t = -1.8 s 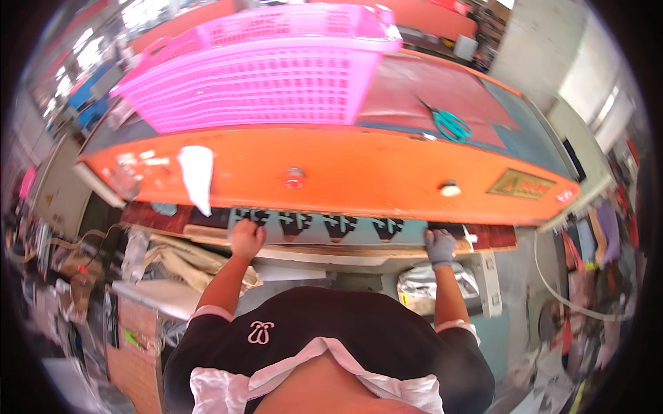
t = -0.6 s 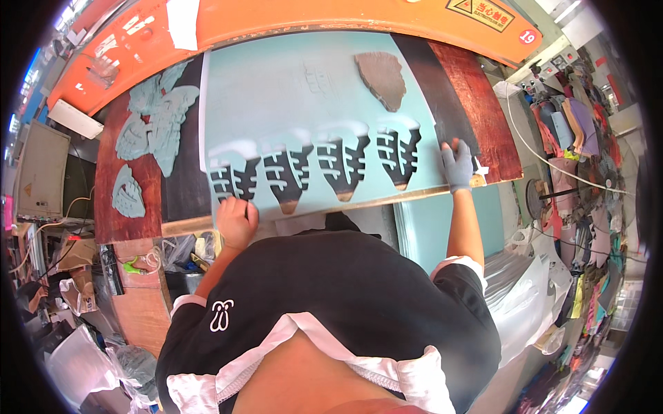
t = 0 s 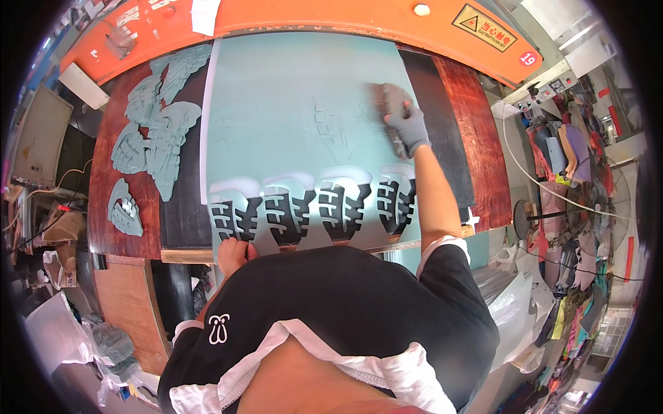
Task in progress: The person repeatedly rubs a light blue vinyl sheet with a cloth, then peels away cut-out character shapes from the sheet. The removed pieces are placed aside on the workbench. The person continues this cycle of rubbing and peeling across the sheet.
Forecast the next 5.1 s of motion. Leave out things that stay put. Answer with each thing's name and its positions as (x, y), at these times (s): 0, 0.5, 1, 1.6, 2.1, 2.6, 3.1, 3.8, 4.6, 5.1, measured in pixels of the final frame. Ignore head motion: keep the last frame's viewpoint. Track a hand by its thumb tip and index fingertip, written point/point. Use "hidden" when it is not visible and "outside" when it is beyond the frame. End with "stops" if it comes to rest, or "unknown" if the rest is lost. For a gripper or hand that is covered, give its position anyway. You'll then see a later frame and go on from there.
light blue vinyl sheet: (309, 135) (323, 151) (326, 157) (321, 178) (298, 152) (283, 131) (281, 134) (284, 139) (288, 138) (298, 145)
flat grey-brown slab: (394, 112) (463, 169) (467, 162) stops
bunch of light blue vinyl cut-outs: hidden hidden hidden hidden (243, 167) (230, 155) (270, 104) (236, 76) (287, 37) (281, 97)
left hand: (249, 247)/(245, 250) (248, 243)/(243, 247) (232, 239)/(221, 254) (254, 270)/(245, 258) (211, 196)/(226, 197) (217, 189)/(245, 187) (227, 205)/(241, 199) (205, 191)/(201, 194) (235, 179)/(233, 178) (271, 214)/(268, 198)
right hand: (390, 115)/(405, 103) (456, 173)/(470, 161) (442, 207)/(438, 202) (441, 229)/(452, 224) (286, 182)/(284, 160) (251, 193)/(242, 169) (286, 62)/(282, 70) (258, 42)/(253, 51) (303, 27)/(310, 35) (295, 108)/(299, 107)

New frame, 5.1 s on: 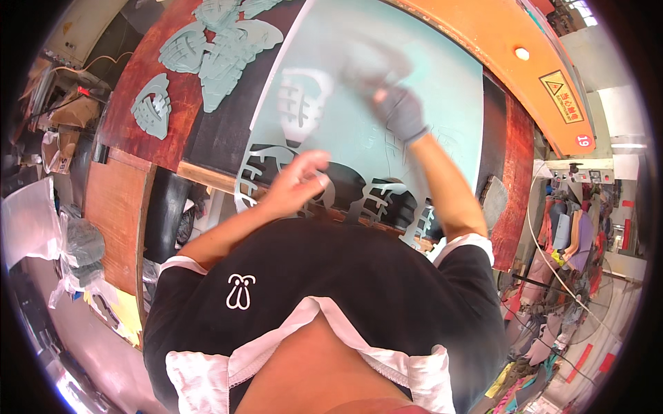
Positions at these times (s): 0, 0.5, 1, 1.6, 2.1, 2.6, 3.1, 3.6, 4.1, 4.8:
bunch of light blue vinyl cut-outs: (373, 70) (363, 117) (381, 79) (426, 35) (396, 49) (406, 26) (442, 25) (409, 134) (413, 139) (435, 93)
left hand: (319, 170)/(320, 154) (341, 147)/(351, 150) (338, 156)/(353, 165) (337, 157)/(351, 166) (364, 161)/(362, 157) (370, 130)/(376, 110) (368, 129)/(375, 113) (367, 164)/(370, 155) (383, 165)/(389, 167) (376, 179)/(383, 176)
right hand: (382, 86)/(382, 86) (354, 158)/(355, 140) (408, 53)/(408, 62) (455, 27)/(453, 34) (434, 39)/(424, 42) (434, 8)/(426, 15) (467, 31)/(465, 28) (406, 164)/(407, 158) (407, 165)/(405, 153) (468, 75)/(461, 81)

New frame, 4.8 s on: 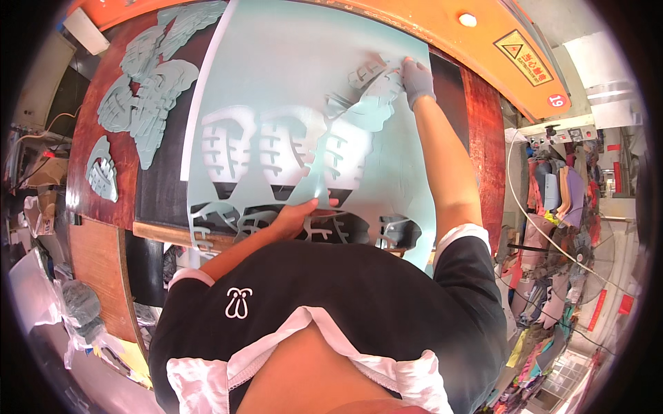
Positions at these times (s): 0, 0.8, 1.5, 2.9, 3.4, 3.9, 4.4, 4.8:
light blue vinyl sheet: (311, 129) (315, 144) (316, 139) (313, 125) stops
bunch of light blue vinyl cut-outs: (373, 88) (403, 165) (407, 165) (481, 84) (447, 134) (342, 134) (91, 112) (93, 174)
left hand: (317, 200)/(328, 193) (310, 195)/(316, 194) (378, 204)/(385, 201) (368, 197)/(373, 171) (364, 203)/(372, 182) (242, 226)/(242, 211) (200, 210)/(195, 203) (194, 214)/(191, 212)
right hand: (407, 59)/(401, 67) (403, 193)/(403, 182) (401, 191)/(401, 177) (505, 76)/(493, 76) (477, 110)/(463, 108) (377, 93)/(362, 91) (86, 90)/(102, 83) (125, 188)/(114, 183)

